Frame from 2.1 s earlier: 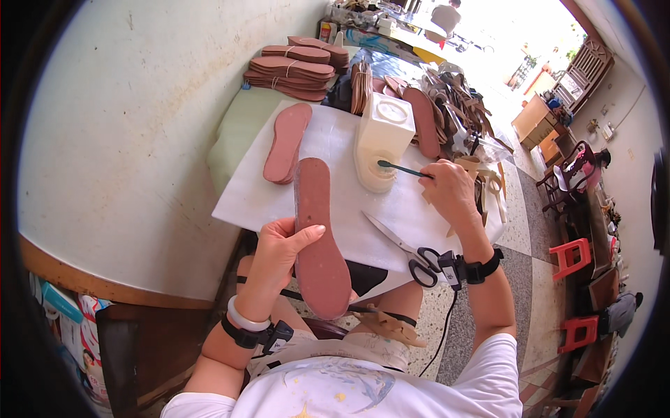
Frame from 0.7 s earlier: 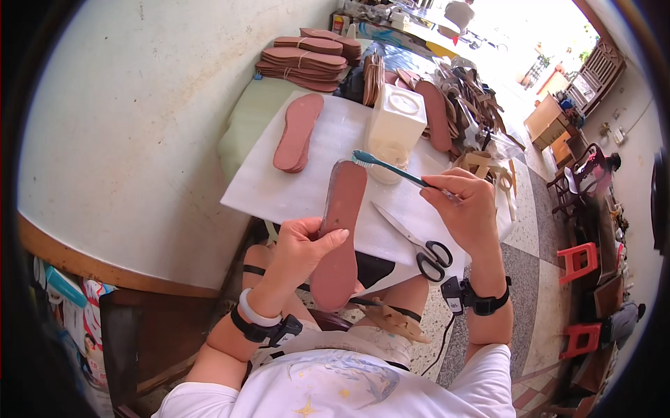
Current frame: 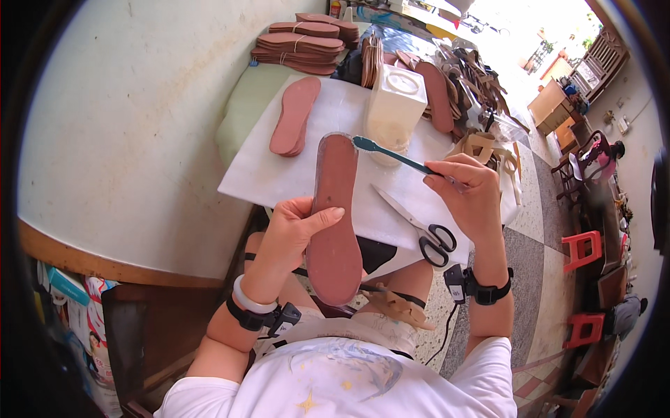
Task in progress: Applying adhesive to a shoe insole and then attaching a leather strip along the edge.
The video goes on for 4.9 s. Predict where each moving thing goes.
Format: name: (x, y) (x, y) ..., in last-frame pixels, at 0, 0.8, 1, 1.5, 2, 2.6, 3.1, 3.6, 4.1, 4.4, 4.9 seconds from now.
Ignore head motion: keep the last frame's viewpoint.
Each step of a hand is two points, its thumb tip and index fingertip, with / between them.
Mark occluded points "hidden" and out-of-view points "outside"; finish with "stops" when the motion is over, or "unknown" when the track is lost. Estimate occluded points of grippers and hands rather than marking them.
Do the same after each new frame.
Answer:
reddish-brown shoe insole: (334, 219) (331, 227) (328, 223) (328, 225) (314, 209) (312, 206) (327, 220) (336, 246) (345, 254) (346, 226) (329, 231)
teal and white toothbrush: (411, 164) (408, 183) (399, 207) (405, 225) (402, 262) (406, 269) (412, 230) (421, 180) (421, 184) (454, 162) (370, 190)
left hand: (339, 211)/(342, 208) (334, 211)/(340, 213) (331, 202)/(337, 205) (332, 202)/(337, 206) (315, 183)/(321, 187) (310, 179)/(315, 183) (328, 196)/(332, 199) (342, 226)/(347, 228) (356, 244)/(356, 245) (325, 234)/(327, 222) (329, 247)/(342, 251)
right hand: (430, 180)/(431, 166) (426, 198)/(426, 181) (421, 219)/(418, 205) (427, 234)/(422, 218) (425, 265)/(419, 251) (425, 273)/(419, 259) (427, 241)/(424, 226) (432, 197)/(431, 183) (434, 201)/(433, 187) (458, 186)/(446, 184) (363, 254)/(354, 219)

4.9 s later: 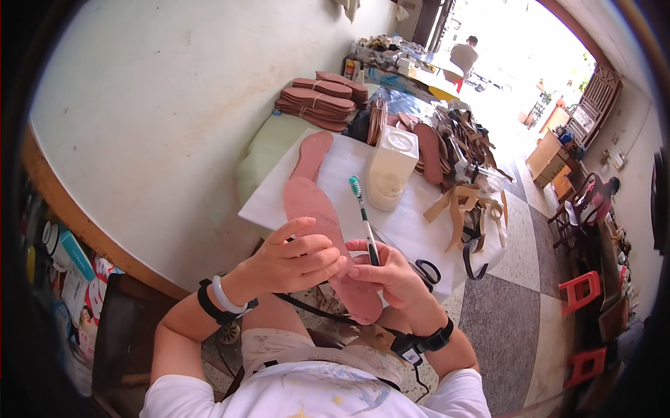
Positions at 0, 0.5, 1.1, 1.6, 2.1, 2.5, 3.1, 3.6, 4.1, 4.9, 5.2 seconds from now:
reddish-brown shoe insole: (331, 249) (341, 234) (317, 226) (319, 231) (324, 235) (336, 242) (340, 247) (341, 251) (328, 248) (320, 250) (319, 244)
teal and white toothbrush: (365, 220) (385, 216) (422, 196) (420, 198) (426, 190) (379, 221) (387, 206) (384, 217) (411, 203) (408, 211) (403, 227)
left hand: (330, 261)/(340, 262) (334, 241)/(339, 233) (315, 234)/(315, 226) (315, 231)/(320, 228) (321, 234)/(327, 233) (336, 243)/(340, 242) (339, 252)/(343, 250) (338, 257)/(340, 255) (324, 250)/(328, 248) (315, 249)/(323, 246) (315, 243)/(321, 240)
right hand: (356, 268)/(351, 246) (357, 258)/(367, 235) (428, 203)/(432, 197) (423, 203)/(428, 199) (433, 200)/(438, 195) (391, 231)/(393, 220) (398, 216)/(402, 210) (396, 226)/(399, 219) (421, 215)/(425, 206) (420, 220)/(423, 208) (417, 233)/(418, 223)

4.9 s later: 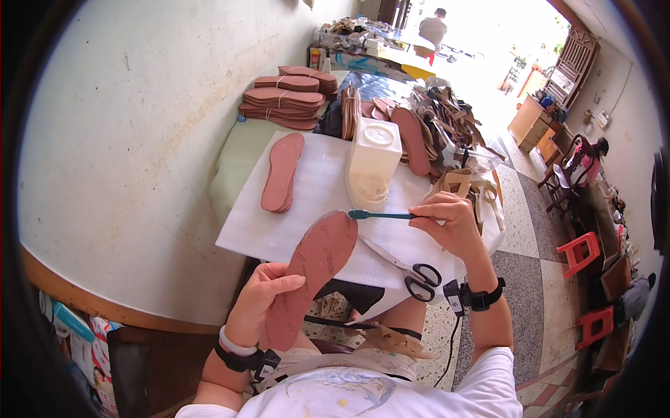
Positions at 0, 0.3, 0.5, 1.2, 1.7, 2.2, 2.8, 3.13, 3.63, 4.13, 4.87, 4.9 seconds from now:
reddish-brown shoe insole: (307, 278) (305, 273) (306, 273) (296, 246) (291, 244) (291, 248) (301, 254) (298, 251) (300, 245) (299, 245) (302, 234) (301, 234)
teal and white toothbrush: (398, 216) (395, 236) (397, 232) (358, 282) (410, 192) (415, 191) (369, 224) (368, 261) (387, 293) (383, 293) (380, 304) (383, 302)
left hand: (301, 278)/(309, 272) (299, 273)/(306, 267) (301, 273)/(308, 267) (292, 242)/(297, 236) (288, 247)/(290, 238) (289, 251)/(292, 240) (296, 256)/(300, 248) (292, 249)/(297, 243) (296, 243)/(300, 238) (295, 241)/(299, 237) (301, 237)/(304, 230) (300, 236)/(302, 229)
right hand: (412, 224)/(414, 211) (411, 241)/(411, 229) (412, 238)/(414, 226) (375, 283)/(373, 274) (419, 200)/(424, 193) (426, 198)/(430, 194) (386, 232)/(385, 220) (384, 266)/(383, 254) (400, 296)/(399, 284) (398, 296)/(397, 284) (397, 304)/(398, 296) (401, 304)/(401, 295)

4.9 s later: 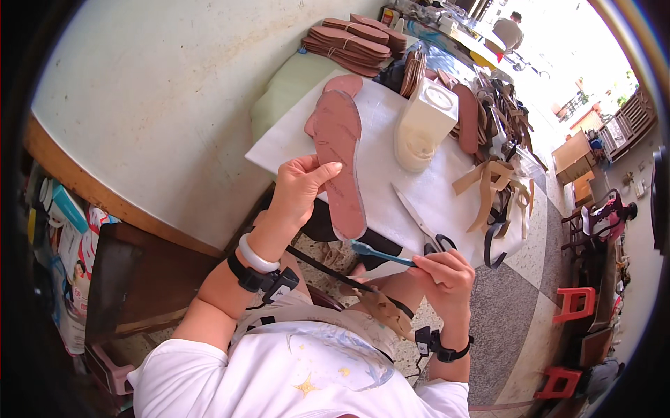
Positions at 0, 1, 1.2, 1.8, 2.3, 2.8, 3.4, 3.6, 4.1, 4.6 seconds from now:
reddish-brown shoe insole: (339, 165) (368, 186) (397, 194) (354, 221) (346, 220) (347, 223) (329, 195) (326, 189) (319, 184) (329, 194)
teal and white toothbrush: (399, 260) (473, 216) (486, 203) (448, 177) (419, 201) (419, 195) (446, 181) (452, 162) (451, 159) (435, 162)
left hand: (338, 166)/(341, 161) (374, 230)/(385, 225) (361, 272)/(369, 261) (352, 233)/(356, 228) (345, 223)/(353, 218) (347, 223)/(355, 219) (331, 194)/(336, 192) (326, 189)/(330, 186) (318, 186)/(322, 182) (330, 194)/(334, 191)
right hand: (414, 268)/(419, 258) (415, 209)/(416, 210) (437, 202)/(436, 201) (438, 203)/(435, 201) (432, 214)/(433, 205) (433, 209)/(435, 201) (460, 196)/(464, 189) (461, 172)/(468, 170) (459, 169)/(466, 166) (448, 178)/(451, 170)

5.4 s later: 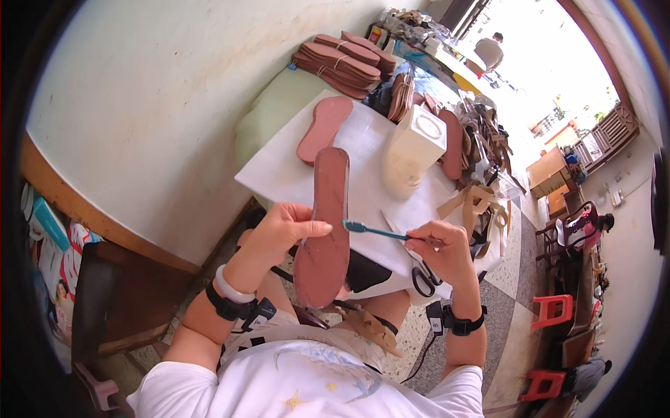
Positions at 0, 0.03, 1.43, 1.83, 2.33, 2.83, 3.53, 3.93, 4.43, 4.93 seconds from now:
reddish-brown shoe insole: (327, 227) (325, 227) (307, 208) (302, 248) (272, 227) (220, 183) (245, 184) (232, 184) (233, 172) (216, 176)
teal and white toothbrush: (394, 235) (393, 242) (398, 278) (430, 267) (412, 270) (422, 199) stops
tan leather strip: hidden hidden hidden hidden hidden hidden hidden hidden (509, 177) (531, 146)
left hand: (328, 229)/(333, 225) (327, 227)/(331, 224) (307, 211)/(311, 205) (292, 238)/(298, 238) (259, 204)/(269, 203) (208, 183)/(215, 175) (236, 180)/(239, 173) (222, 181)/(227, 176) (225, 164)/(231, 167) (205, 169)/(210, 176)
right hand: (408, 243)/(411, 235) (408, 249)/(410, 241) (412, 279)/(414, 272) (438, 273)/(440, 269) (425, 271)/(425, 263) (420, 214)/(420, 203) (478, 251)/(477, 247) (496, 220)/(500, 225) (517, 183)/(518, 182) (551, 173)/(553, 181)

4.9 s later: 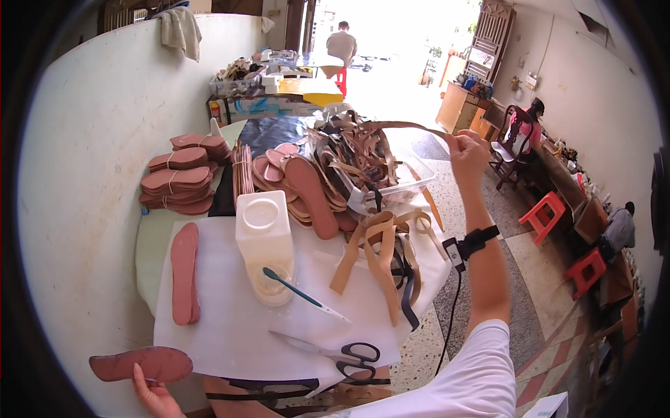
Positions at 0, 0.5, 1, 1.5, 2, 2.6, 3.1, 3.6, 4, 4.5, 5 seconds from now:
reddish-brown shoe insole: (141, 365) (141, 367) (179, 349) (313, 358) (387, 358) (405, 363) (397, 355) (420, 358) (442, 364) (436, 371) (427, 361)
tan leather strip: (406, 125) (498, 204) (526, 357) (460, 379) (445, 384) (452, 374) (489, 363) (490, 356) (456, 359) (443, 376) (443, 369)
left hand: (131, 365)/(139, 367) (132, 369)/(138, 363) (188, 365)/(166, 339) (312, 366)/(310, 353) (391, 364)/(391, 352) (411, 377)/(413, 366) (406, 370)/(406, 361) (422, 375)/(425, 364) (443, 380)/(451, 370) (435, 382)/(445, 374) (429, 374)/(435, 366)
right hand: (448, 137)/(456, 142) (557, 205)/(560, 199) (548, 346)/(554, 338) (474, 369)/(486, 367) (454, 379)/(452, 373) (459, 362)/(464, 359) (520, 343)/(523, 338) (498, 343)/(504, 337) (462, 356)/(462, 350) (444, 372)/(438, 377) (437, 367)/(435, 363)

